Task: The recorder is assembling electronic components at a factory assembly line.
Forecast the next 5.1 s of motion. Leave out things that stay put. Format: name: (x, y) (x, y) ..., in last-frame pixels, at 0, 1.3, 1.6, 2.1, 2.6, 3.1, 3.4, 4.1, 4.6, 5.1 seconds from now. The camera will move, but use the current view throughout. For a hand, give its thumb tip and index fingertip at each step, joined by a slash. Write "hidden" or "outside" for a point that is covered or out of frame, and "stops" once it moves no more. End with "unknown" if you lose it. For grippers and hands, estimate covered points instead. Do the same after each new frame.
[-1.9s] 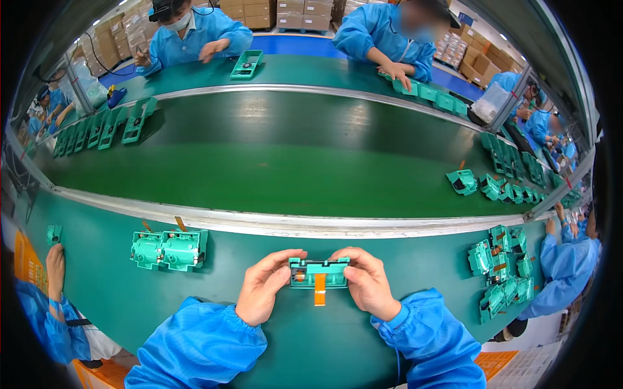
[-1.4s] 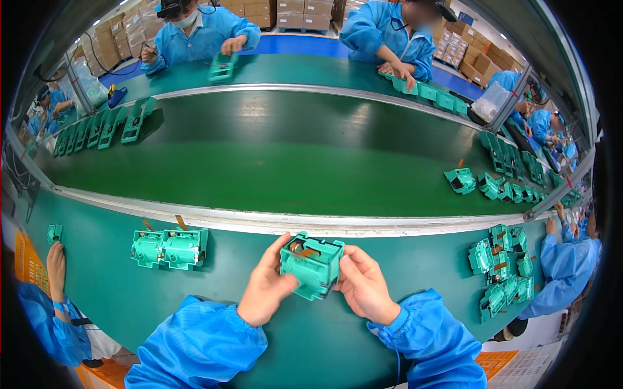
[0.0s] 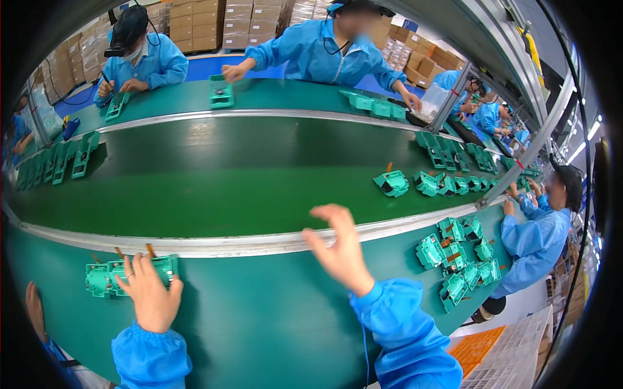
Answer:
green plastic printer housing with orange ribbon cable: (163, 269) (130, 273) (130, 273) (130, 273) (130, 273) (130, 273) (130, 273) (130, 273) (130, 273) hidden
green plastic printer housing with orange ribbon cable: (391, 183) (255, 282) (259, 271) (260, 273) (261, 272) (261, 274) (254, 272) (250, 288) (240, 283) (118, 279)
left hand: (171, 283)/(145, 258) (234, 283)/(254, 265) (248, 296)/(248, 258) (248, 300)/(246, 259) (250, 299)/(247, 259) (243, 291)/(254, 267) (269, 320)/(238, 256) (215, 288)/(260, 276) (226, 299)/(232, 266) (123, 294)/(100, 263)
right hand: (308, 233)/(318, 211) (292, 287)/(288, 252) (295, 283)/(295, 246) (295, 283)/(292, 250) (293, 283)/(290, 249) (293, 284)/(279, 261) (286, 298)/(275, 279) (270, 324)/(281, 263) (269, 310)/(278, 257) (390, 249)/(416, 215)

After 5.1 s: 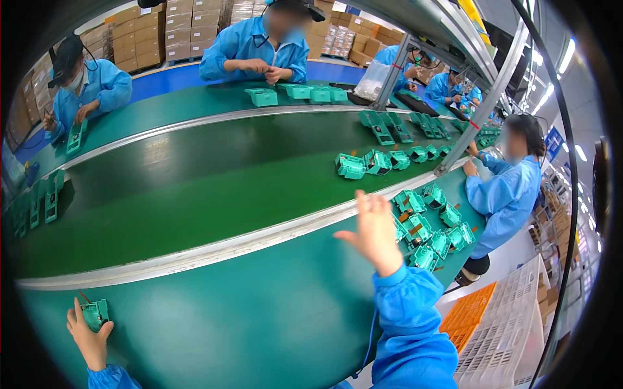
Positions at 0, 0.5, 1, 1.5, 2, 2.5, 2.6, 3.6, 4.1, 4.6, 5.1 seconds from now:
green plastic printer housing with orange ribbon cable: (94, 313) (81, 307) stops
green plastic printer housing with orange ribbon cable: (397, 230) (292, 250) (213, 288) (218, 287) (216, 291) (210, 292) (210, 293) (211, 309) (143, 298) (102, 305) (102, 305)
green plastic printer housing with orange ribbon cable: (350, 166) (350, 166) (350, 166) (350, 166) (350, 166) (350, 166) (350, 166) (350, 166) (350, 166) (324, 171) (212, 278)
left hand: (104, 327)/(77, 301) (227, 323)/(219, 295) (203, 311)/(196, 275) (195, 303)/(198, 275) (197, 307)/(203, 278) (234, 328)/(185, 278) (234, 327)/(181, 281) (183, 315)/(226, 297) (157, 321)/(133, 289) (119, 312)/(93, 288) (214, 305)/(193, 262)
right hand: (340, 235)/(360, 196) (303, 275)/(298, 229) (243, 292)/(240, 251) (249, 289)/(237, 256) (247, 290)/(228, 269) (244, 309)/(231, 288) (244, 310)/(232, 291) (235, 341)/(232, 274) (245, 269)/(245, 235) (321, 187)/(339, 154) (240, 297)/(230, 243)

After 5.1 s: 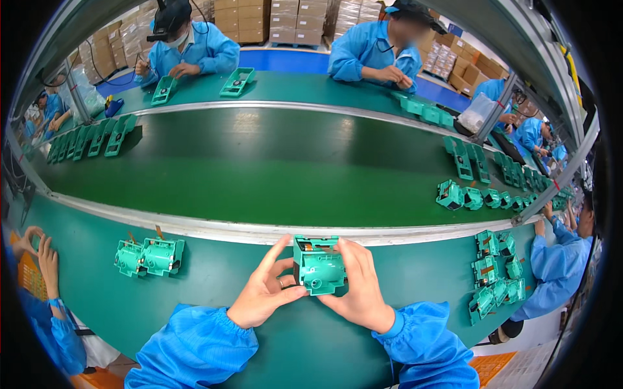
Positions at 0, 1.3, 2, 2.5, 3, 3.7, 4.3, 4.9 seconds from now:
green plastic printer housing with orange ribbon cable: (319, 265) (313, 269) (315, 277) (310, 269) (300, 289) (314, 285) (302, 278) (248, 259)
left hand: (302, 290)/(291, 241) (296, 298)/(292, 250) (293, 304)/(293, 257) (308, 305)/(293, 253) (260, 287)/(302, 280) (308, 316)/(290, 265) (302, 309)/(270, 267) (244, 283)/(220, 233)
right hand: (324, 288)/(343, 235) (338, 285)/(339, 252) (341, 298)/(331, 277) (329, 294)/(321, 275) (308, 328)/(334, 264) unknown

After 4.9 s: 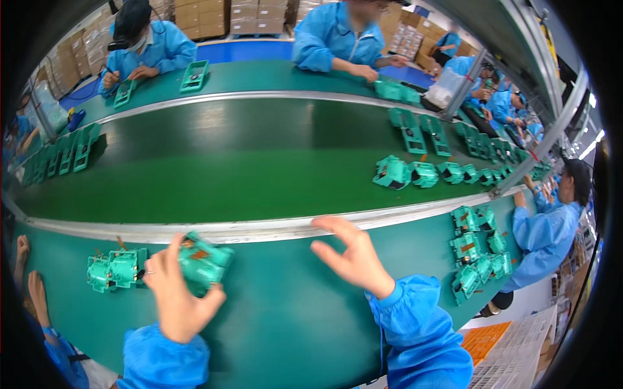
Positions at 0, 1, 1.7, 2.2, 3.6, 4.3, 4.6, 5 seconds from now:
green plastic printer housing with orange ribbon cable: (202, 263) hidden (130, 255) stops
green plastic printer housing with orange ribbon cable: (392, 172) (275, 219) (260, 247) (259, 252) (264, 251) (263, 255) (271, 260) (279, 266)
left hand: (208, 287)/(176, 238) (249, 265)/(247, 243) (231, 263)/(246, 236) (231, 257)/(250, 238) (256, 285)/(243, 236) (255, 287)/(242, 239) (255, 286)/(248, 243) (257, 291)/(255, 250)
right hand: (319, 244)/(319, 220) (262, 238)/(287, 194) (289, 251)/(277, 226) (298, 255)/(286, 228) (297, 279)/(299, 237) (304, 277)/(301, 240) (314, 251)/(292, 229) (314, 253)/(296, 242)

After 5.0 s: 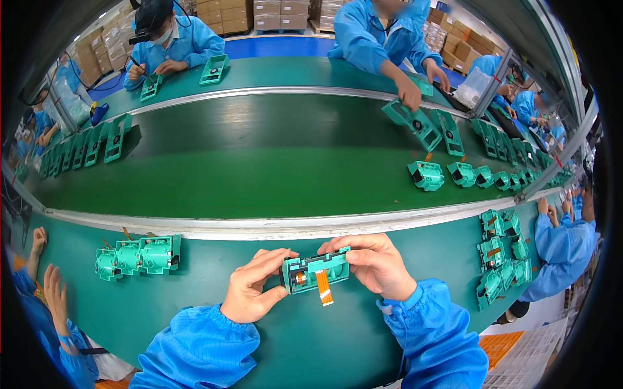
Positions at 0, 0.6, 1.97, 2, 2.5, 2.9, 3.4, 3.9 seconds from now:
green plastic printer housing with orange ribbon cable: (316, 270) (313, 266) (316, 265) (311, 267) (302, 281) (194, 259) (145, 267) (145, 267)
green plastic printer housing with orange ribbon cable: (425, 175) (425, 175) (425, 175) (425, 175) (425, 175) (425, 175) (387, 176) (318, 250)
left hand: (288, 291)/(290, 251) (294, 291)/(287, 247) (304, 288)/(294, 238) (304, 290)/(296, 240) (252, 271)/(309, 257) (202, 277)/(175, 244) (222, 270)/(203, 237) (304, 280)/(280, 237)
right hand: (349, 256)/(331, 245) (348, 254)/(326, 239) (337, 269)/(334, 238) (332, 276)/(330, 244) (318, 316)/(336, 247) (380, 207)/(404, 176) (377, 186)/(410, 161) (327, 291)/(354, 230)

